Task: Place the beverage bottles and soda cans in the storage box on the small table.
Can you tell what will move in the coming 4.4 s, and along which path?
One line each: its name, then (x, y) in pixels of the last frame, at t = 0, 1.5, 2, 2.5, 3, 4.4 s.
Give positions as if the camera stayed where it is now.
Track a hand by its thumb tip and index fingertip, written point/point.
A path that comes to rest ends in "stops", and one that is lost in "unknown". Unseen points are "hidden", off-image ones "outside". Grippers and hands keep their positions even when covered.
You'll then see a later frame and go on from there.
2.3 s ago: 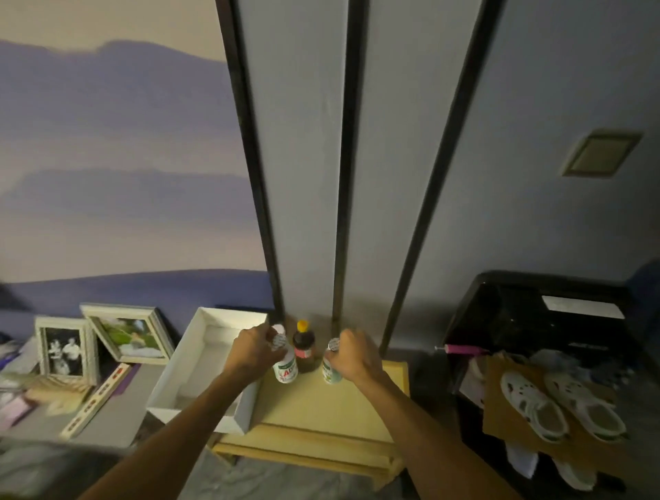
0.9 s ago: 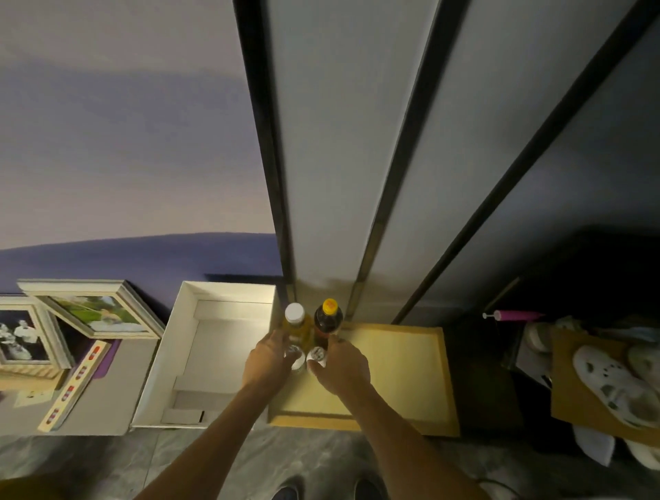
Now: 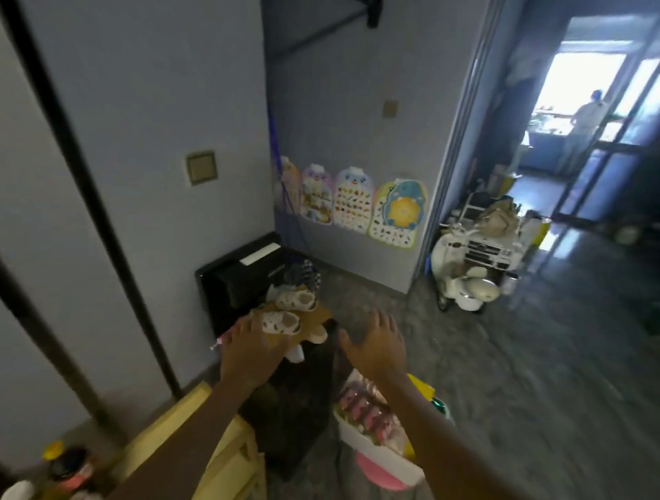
four-pack of pink cans: (366, 412) (363, 424) (369, 408) (371, 376) (270, 399) (169, 432)
left hand: (291, 334)/(263, 318) (346, 419)/(350, 390) (351, 402)/(355, 382) (356, 371)/(346, 358) (221, 410)/(230, 401) (125, 459)/(130, 451)
right hand: (340, 328)/(372, 311) (370, 436)/(393, 422) (382, 410)/(395, 410) (400, 374)/(401, 379) (300, 376)/(304, 382) (188, 404)/(192, 407)

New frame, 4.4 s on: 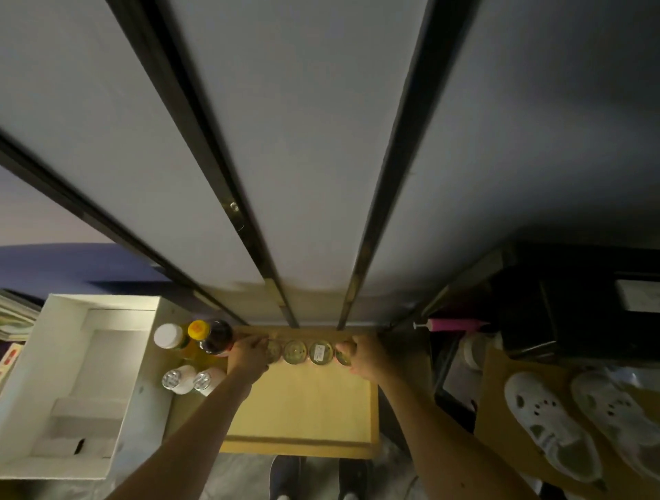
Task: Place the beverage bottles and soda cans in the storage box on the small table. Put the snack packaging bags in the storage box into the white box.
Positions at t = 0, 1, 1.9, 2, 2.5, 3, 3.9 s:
left hand: (263, 343)/(270, 337) (271, 322)/(271, 309) outside outside outside outside outside
right hand: (339, 347)/(341, 350) (335, 333)/(360, 304) outside outside outside outside outside

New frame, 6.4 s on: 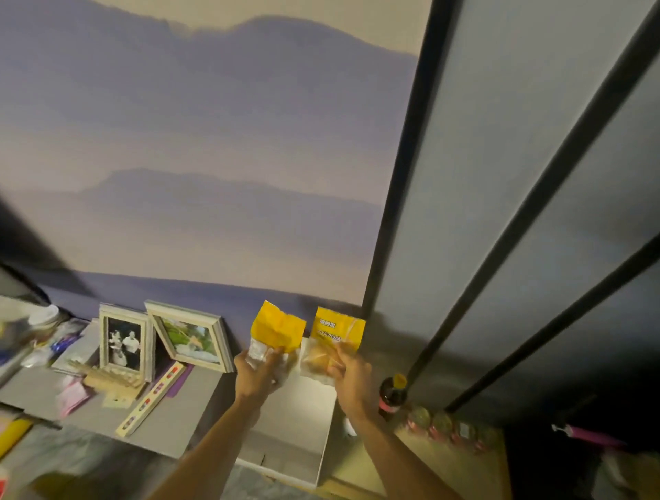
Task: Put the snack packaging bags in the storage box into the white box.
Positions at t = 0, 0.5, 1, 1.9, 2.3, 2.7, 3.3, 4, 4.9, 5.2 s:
yellow and clear pastry bag: (273, 338) (285, 342) (285, 355) (279, 401) stops
yellow and clear pastry bag: (332, 343) (323, 354) (322, 363) (312, 397) stops
left hand: (285, 347)/(266, 349) (294, 348)/(283, 341) (293, 358)/(277, 357) (297, 339)/(282, 300) (371, 435)/(365, 373) outside unknown
right hand: (332, 366)/(335, 343) (328, 370)/(326, 361) (320, 385)/(331, 361) (343, 355)/(384, 334) (435, 494)/outside outside unknown

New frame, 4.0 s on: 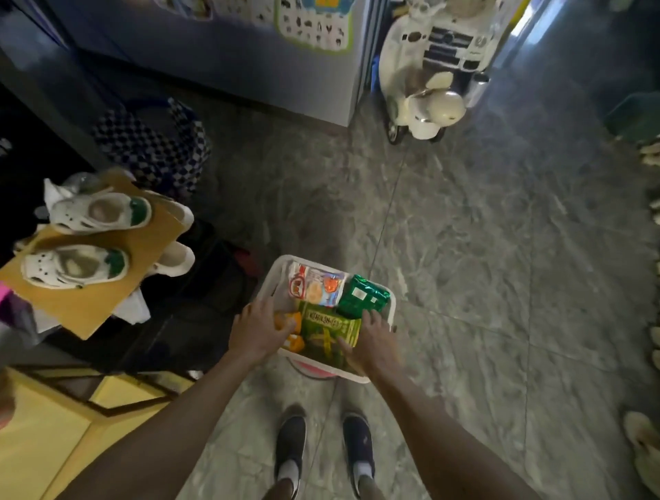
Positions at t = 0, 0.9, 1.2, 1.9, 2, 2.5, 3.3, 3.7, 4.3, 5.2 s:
small orange snack packet: (290, 323) (288, 307) (270, 276) hidden hidden hidden outside outside outside hidden
green and tan corn snack bag: (328, 333) (323, 322) (328, 286) outside hidden hidden outside outside outside hidden
left hand: (299, 319)/(274, 303) (294, 316)/(294, 301) (278, 287)/(275, 262) unknown
right hand: (334, 334)/(364, 310) (336, 326)/(346, 322) (345, 288)/(356, 283) outside outside unknown

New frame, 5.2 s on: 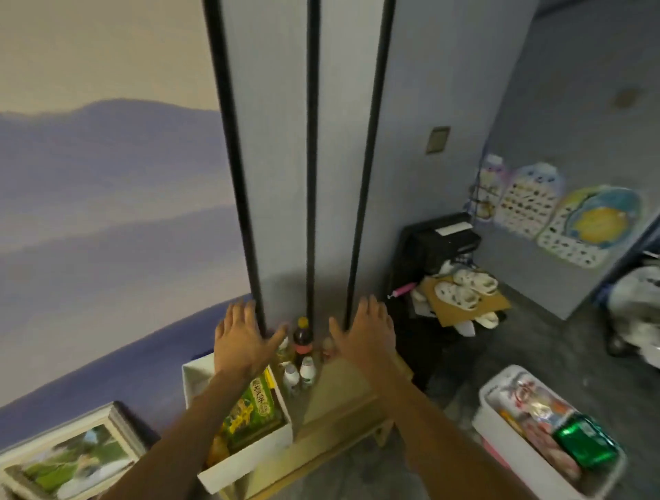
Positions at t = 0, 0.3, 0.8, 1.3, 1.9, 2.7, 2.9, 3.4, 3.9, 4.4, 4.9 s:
white, blue and red snack bag: (535, 402) (535, 402) (535, 402) (535, 402) (535, 402) (543, 407) (555, 389) (618, 312) (605, 261) (462, 260) (272, 316)
shiny green foil snack bag: (586, 441) (586, 441) (586, 441) (586, 441) (586, 441) (575, 441) (592, 423) outside outside (529, 272) (348, 305)
left hand: (287, 318)/(250, 297) (409, 346)/(373, 315) (622, 407)/(562, 362) (638, 392)/(587, 363) (572, 390)/(545, 371) (541, 411)/(542, 401) (553, 391)/(551, 380) (625, 304)/(603, 307) (615, 251)/(590, 253) (466, 253)/(451, 262) (271, 309)/(256, 321)
right hand: (332, 315)/(366, 291) (464, 359)/(505, 348) outside outside (597, 425)/(622, 431) (578, 454)/(591, 444) (594, 433)/(609, 428) outside outside (532, 278)/(541, 263) (353, 308)/(357, 287)

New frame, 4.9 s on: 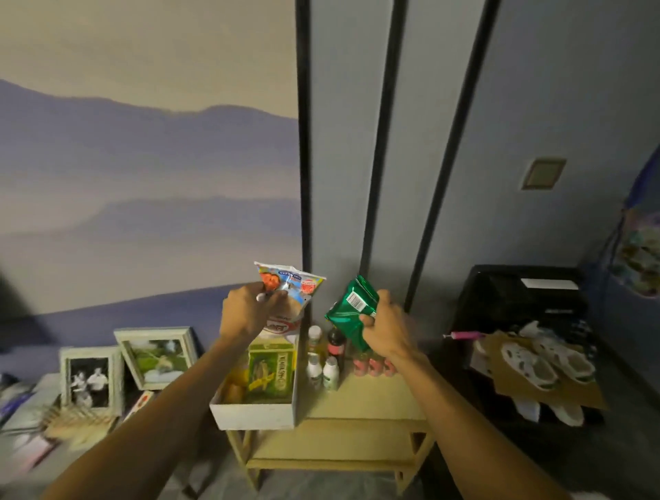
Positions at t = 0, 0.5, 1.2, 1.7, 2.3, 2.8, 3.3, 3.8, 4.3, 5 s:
white, blue and red snack bag: (286, 297) (236, 314) (245, 351) (248, 355) (251, 353) (251, 353) hidden hidden hidden hidden
shiny green foil snack bag: (354, 311) (281, 314) (278, 345) (277, 345) (275, 344) (275, 344) (275, 344) hidden hidden hidden
left hand: (282, 289)/(271, 296) (233, 300)/(226, 310) (241, 331)/(233, 344) (247, 331)/(241, 343) (238, 296)/(226, 285) (279, 291)/(268, 274) (477, 419)/(447, 367) outside/(592, 492) outside outside
right hand: (364, 319)/(375, 300) (292, 319)/(301, 305) (280, 336)/(285, 331) (278, 336)/(282, 331) (266, 297)/(290, 283) (325, 308)/(371, 302) outside outside outside outside

